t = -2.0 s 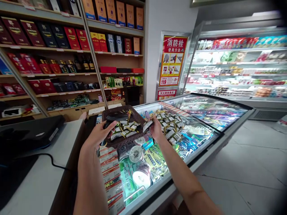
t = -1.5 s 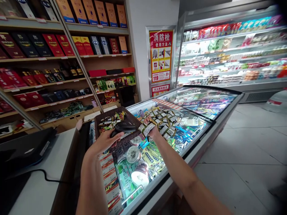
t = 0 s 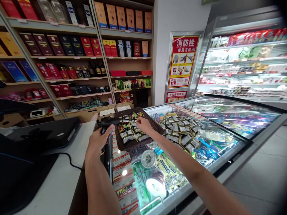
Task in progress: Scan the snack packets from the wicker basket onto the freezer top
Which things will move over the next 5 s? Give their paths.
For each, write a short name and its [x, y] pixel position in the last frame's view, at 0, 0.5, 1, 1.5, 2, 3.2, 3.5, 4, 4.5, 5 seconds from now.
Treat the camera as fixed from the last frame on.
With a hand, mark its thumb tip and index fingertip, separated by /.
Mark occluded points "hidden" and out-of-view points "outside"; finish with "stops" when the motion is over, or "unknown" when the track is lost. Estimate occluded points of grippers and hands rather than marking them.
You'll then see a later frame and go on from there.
black handheld barcode scanner: [109, 122] [108, 122] [127, 118] [145, 122] [149, 123] [138, 120] [138, 120] [111, 123] [111, 124] [131, 121]
bunch of gold-edged snack packets: hidden hidden [155, 125] [163, 124] [164, 124] hidden hidden hidden hidden hidden
bunch of gold-edged snack packets: hidden hidden hidden hidden hidden hidden hidden hidden [132, 126] [155, 128]
left hand: [114, 125]/[110, 133] [113, 126]/[110, 135] [132, 123]/[127, 131] [149, 130]/[141, 134] [153, 132]/[143, 136] [142, 127]/[135, 132] [141, 126]/[135, 131] [117, 126]/[112, 134] [116, 127]/[112, 135] [136, 125]/[129, 132]

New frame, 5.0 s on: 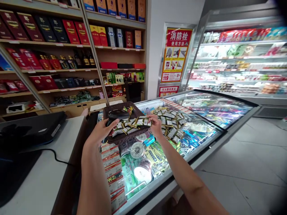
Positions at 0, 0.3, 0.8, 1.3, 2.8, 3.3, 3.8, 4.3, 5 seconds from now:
black handheld barcode scanner: [117, 115] [131, 117] [137, 121] [134, 119] [119, 117] [113, 118] [120, 116] [139, 119] [140, 119]
bunch of gold-edged snack packets: [143, 122] [150, 120] [151, 120] [150, 121] hidden hidden hidden hidden hidden
bunch of gold-edged snack packets: hidden hidden hidden hidden hidden [127, 124] [146, 121] [150, 120] [153, 118]
left hand: [121, 120]/[115, 127] [134, 122]/[127, 128] [139, 128]/[131, 133] [135, 125]/[128, 132] [123, 122]/[116, 129] [118, 121]/[113, 130] [125, 122]/[117, 129] [143, 126]/[134, 130] [143, 127]/[135, 131]
right hand: [150, 122]/[149, 123] [156, 119]/[155, 122] [156, 118]/[155, 121] [157, 119]/[156, 121] [151, 119]/[148, 118] [128, 112]/[132, 111] [152, 115]/[149, 115] [156, 115]/[152, 113] [159, 115]/[155, 112]

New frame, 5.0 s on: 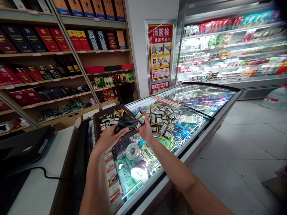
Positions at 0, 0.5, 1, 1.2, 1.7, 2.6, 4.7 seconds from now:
black handheld barcode scanner: [126, 122] [122, 121] [112, 121] [106, 122] [99, 125] [120, 120] [110, 120]
bunch of gold-edged snack packets: [141, 119] [148, 116] [153, 114] hidden hidden hidden hidden
bunch of gold-edged snack packets: hidden hidden hidden hidden [122, 128] [141, 121] [157, 106]
left hand: [129, 130]/[123, 136] [123, 128]/[118, 134] [116, 126]/[110, 135] [110, 127]/[105, 134] [104, 129]/[100, 137] [123, 125]/[118, 132] [115, 127]/[109, 133]

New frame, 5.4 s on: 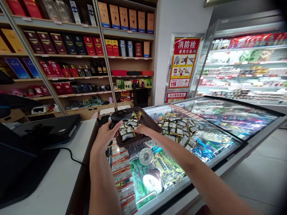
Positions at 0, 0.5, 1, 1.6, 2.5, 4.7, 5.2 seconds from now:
black handheld barcode scanner: [120, 116] [121, 116] [143, 119] [143, 120] [142, 120] [125, 117] [123, 118]
bunch of gold-edged snack packets: [130, 131] [135, 123] [158, 125] [158, 125] [157, 125] hidden hidden
left hand: [124, 121]/[119, 128] [125, 122]/[121, 129] [146, 125]/[138, 130] [146, 127]/[139, 131] [147, 128]/[138, 132] [128, 122]/[123, 130] [126, 122]/[122, 130]
right hand: [131, 132]/[136, 129] [135, 127]/[137, 123] [160, 127]/[162, 125] [161, 127]/[162, 123] [162, 127]/[163, 122] [145, 115]/[147, 115] unknown

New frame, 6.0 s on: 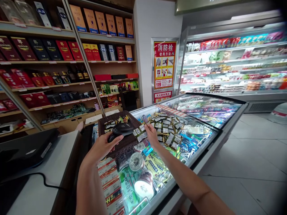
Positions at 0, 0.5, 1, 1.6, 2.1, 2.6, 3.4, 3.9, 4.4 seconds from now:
black handheld barcode scanner: [122, 130] [126, 130] [122, 130] [123, 130] [119, 128] [94, 131] [93, 131] [105, 127] [127, 131]
bunch of gold-edged snack packets: hidden hidden hidden hidden hidden [113, 136] [115, 139] [133, 134] [147, 130]
left hand: [124, 137]/[119, 143] [130, 137]/[123, 144] [125, 138]/[117, 145] [126, 137]/[117, 144] [122, 134]/[115, 142] [99, 135]/[95, 143] [98, 136]/[95, 144] [108, 133]/[104, 142] [129, 140]/[121, 145]
right hand: [145, 124]/[145, 129] [147, 124]/[148, 130] [147, 124]/[148, 130] [147, 124]/[147, 129] [184, 124]/[187, 122] [160, 120]/[161, 117] [114, 146]/[116, 138] [135, 126]/[136, 128] [152, 123]/[151, 127]

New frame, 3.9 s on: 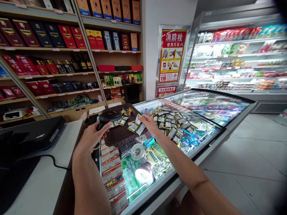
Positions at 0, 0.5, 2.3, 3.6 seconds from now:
black handheld barcode scanner: [109, 116] [131, 122] [110, 121] [141, 122]
bunch of gold-edged snack packets: [137, 125] [151, 122] hidden hidden
bunch of gold-edged snack packets: hidden hidden [133, 126] [157, 122]
left hand: [112, 123]/[108, 131] [132, 131]/[124, 135] [115, 124]/[109, 131] [143, 130]/[136, 134]
right hand: [138, 118]/[139, 120] [155, 116]/[154, 120] [158, 115]/[157, 112] [162, 116]/[161, 121]

